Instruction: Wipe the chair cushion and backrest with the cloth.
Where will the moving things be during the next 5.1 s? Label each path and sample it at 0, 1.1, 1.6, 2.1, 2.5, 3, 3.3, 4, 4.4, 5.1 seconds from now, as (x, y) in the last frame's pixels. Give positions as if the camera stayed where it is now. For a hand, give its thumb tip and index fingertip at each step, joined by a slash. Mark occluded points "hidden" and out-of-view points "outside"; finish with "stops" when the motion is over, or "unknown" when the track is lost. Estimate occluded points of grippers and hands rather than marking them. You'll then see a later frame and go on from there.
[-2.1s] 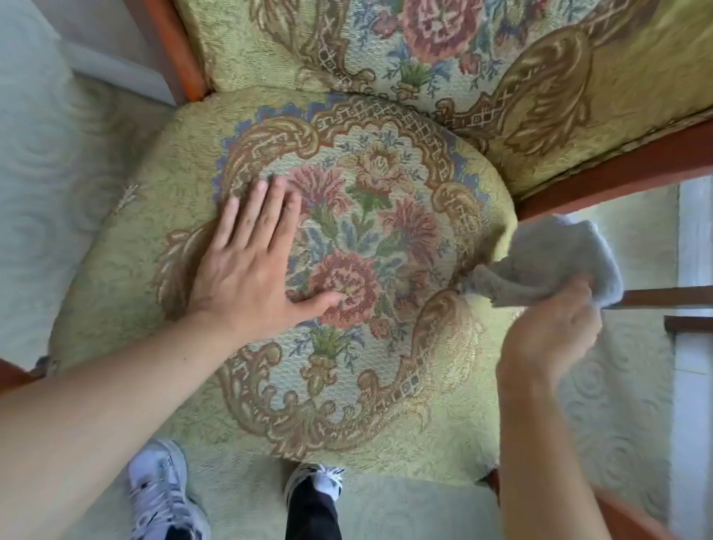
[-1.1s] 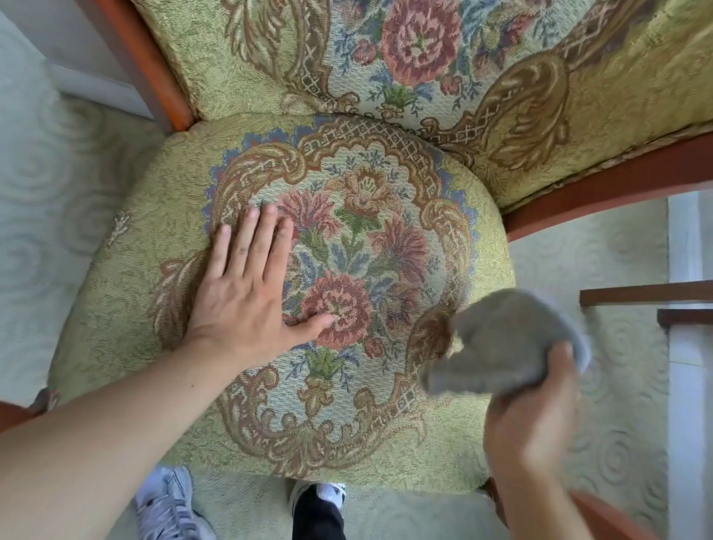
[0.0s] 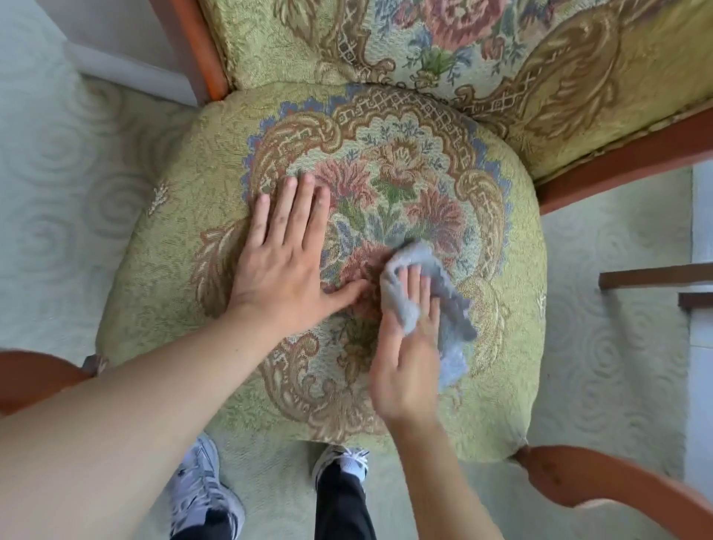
light gray cleaning cloth: (429, 306) outside hidden outside hidden outside outside hidden outside hidden
left hand: (367, 276)/(315, 182) outside outside outside outside unknown
right hand: (396, 305)/(402, 264) outside unknown

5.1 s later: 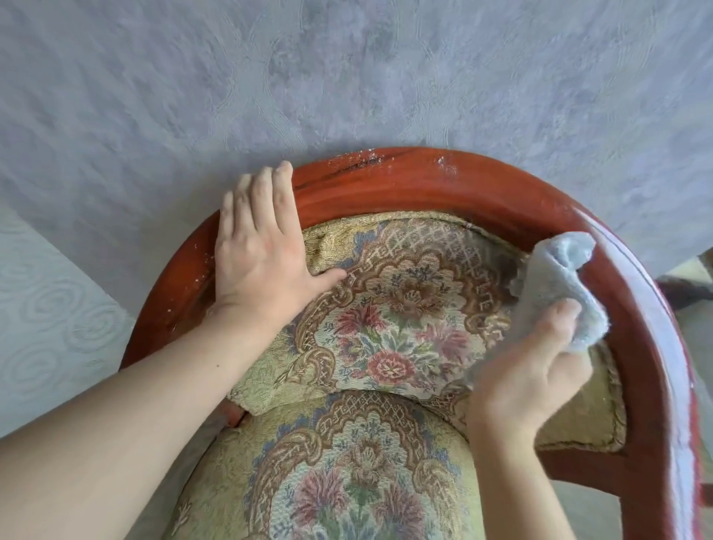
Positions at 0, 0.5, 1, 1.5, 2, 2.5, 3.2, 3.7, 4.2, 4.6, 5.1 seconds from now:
light gray cleaning cloth: (555, 292) (434, 240) outside (565, 210) (399, 169) (468, 166) (410, 161) (358, 165) (389, 167) (501, 179) (401, 158)
left hand: (339, 274)/(269, 168) (344, 269)/(269, 169) (336, 274)/(268, 170) (337, 269)/(271, 166) (331, 216)/(266, 165) (335, 266)/(267, 164) (334, 266)/(269, 167) (317, 223)/(269, 167) (316, 228)/(263, 168) (339, 269)/(268, 168) (335, 271)/(270, 172)
right hand: (574, 305)/(515, 293) (435, 261)/(405, 249) (676, 240)/(683, 224) (508, 207)/(542, 170) (345, 194)/(354, 145) (437, 208)/(442, 153) (380, 197)/(388, 145) (310, 198)/(313, 151) (336, 197)/(353, 144) (457, 207)/(487, 159) (374, 210)/(377, 153)

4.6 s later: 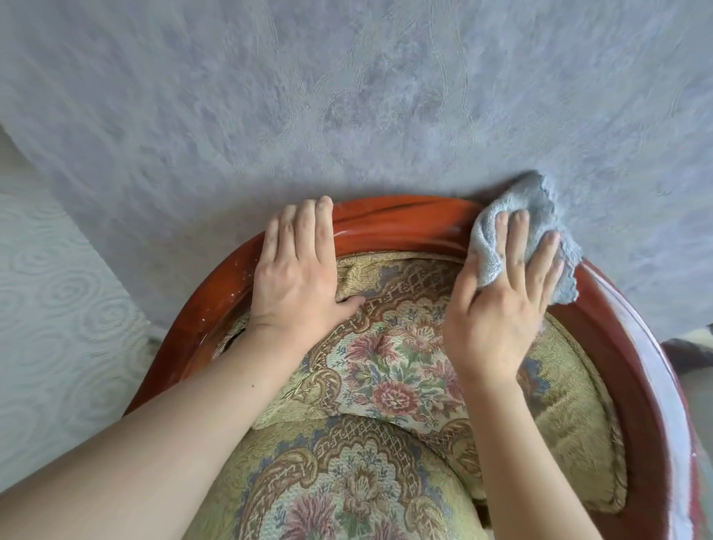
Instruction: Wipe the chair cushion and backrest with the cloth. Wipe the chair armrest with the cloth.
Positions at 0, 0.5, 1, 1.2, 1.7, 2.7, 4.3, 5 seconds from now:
light gray cleaning cloth: (525, 236) (435, 207) (401, 213) (396, 217) (581, 282) (461, 223) hidden outside
left hand: (361, 298)/(310, 199) (357, 299)/(311, 203) (332, 244)/(311, 200) (335, 247)/(308, 202) (359, 302)/(311, 200) (364, 304)/(313, 199) unknown
right hand: (481, 257)/(513, 216) (404, 250)/(412, 198) (347, 234)/(357, 187) (342, 241)/(344, 194) (543, 318)/(558, 270) (411, 247)/(420, 206) unknown

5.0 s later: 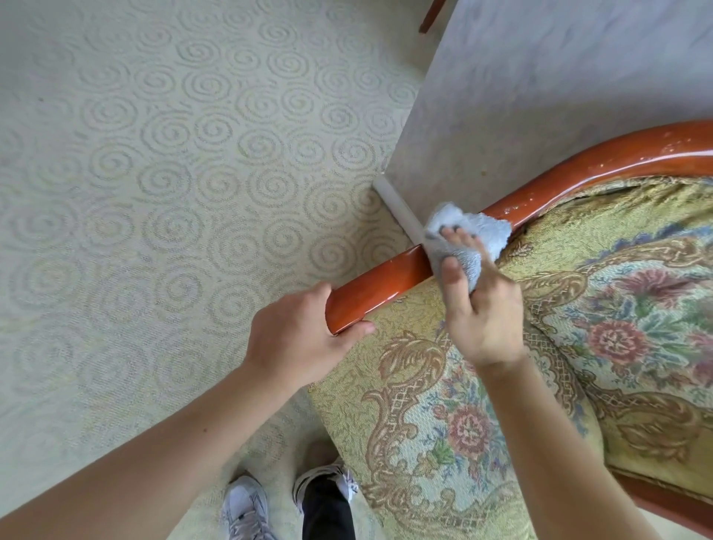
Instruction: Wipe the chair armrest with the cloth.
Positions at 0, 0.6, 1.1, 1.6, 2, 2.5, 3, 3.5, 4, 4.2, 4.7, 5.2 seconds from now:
light gray cleaning cloth: (465, 239) (524, 228) (536, 196) (657, 136) (577, 161) (659, 140) outside (560, 171) (573, 159) (509, 203) (630, 137) (696, 140)
left hand: (379, 322)/(341, 295) (474, 289)/(416, 226) (473, 270)/(420, 262) (475, 265)/(422, 263) (481, 261)/(422, 262) (483, 264)/(425, 267) stops
right hand: (451, 254)/(451, 228) (548, 200)/(536, 264) (525, 204)/(526, 189) (627, 142)/(639, 133) (558, 163)/(561, 165) (617, 149)/(630, 139) outside (526, 183)/(531, 174) (540, 169)/(544, 150) (494, 207)/(499, 182) (580, 153)/(603, 119) (688, 124)/(706, 112)

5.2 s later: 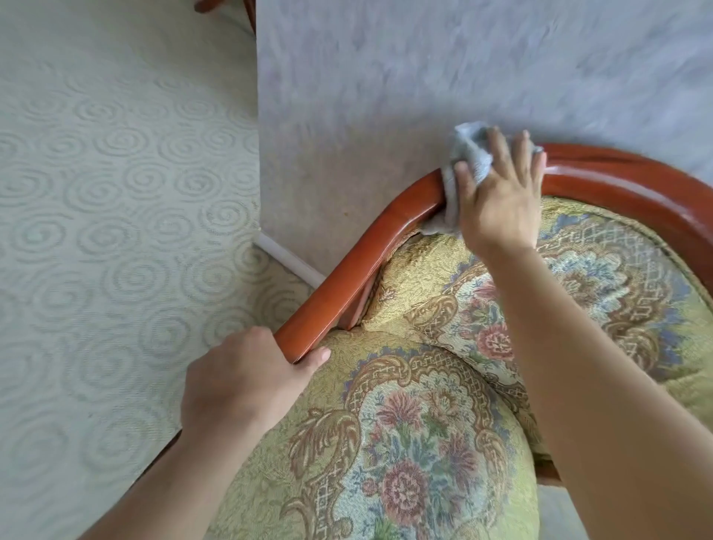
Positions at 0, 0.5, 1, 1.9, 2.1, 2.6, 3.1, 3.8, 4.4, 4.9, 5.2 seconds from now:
light gray cleaning cloth: (477, 170) (326, 288) (346, 253) (340, 278) (377, 284) (624, 282) outside outside outside outside outside
left hand: (334, 341)/(279, 367) (328, 339)/(275, 369) (327, 339)/(270, 366) (324, 344)/(273, 364) (328, 344)/(276, 362) (434, 263)/(389, 211) (643, 191)/(643, 157) outside outside outside outside
right hand: (462, 162)/(477, 143) (311, 314)/(320, 273) (326, 271)/(335, 239) (334, 281)/(332, 276) (396, 257)/(376, 314) (666, 276)/(601, 279) outside outside outside outside outside

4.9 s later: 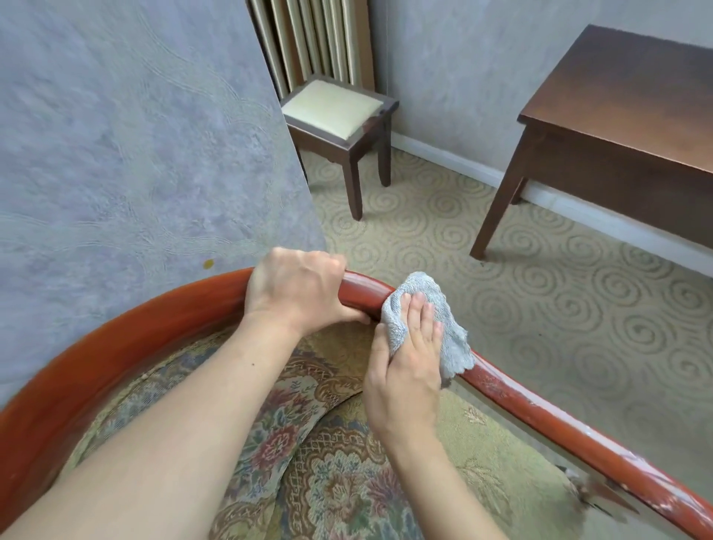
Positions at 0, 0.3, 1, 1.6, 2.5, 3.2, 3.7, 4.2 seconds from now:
light gray cleaning cloth: (427, 325) (383, 288) (428, 323) (497, 380) (583, 454) (676, 491) (579, 432) (581, 437)
left hand: (381, 309)/(333, 277) (349, 278)/(331, 281) (374, 320)/(326, 290) (377, 325)/(333, 292) (452, 392)/(440, 312) (496, 414)/(441, 347) (494, 413)/(444, 349) (493, 395)/(439, 347)
right hand: (383, 327)/(408, 296) (353, 314)/(362, 272) (382, 327)/(413, 294) (445, 374)/(477, 345) (612, 455)/(572, 461) (609, 468)/(637, 437) (533, 431)/(552, 393) (518, 423)/(543, 388)

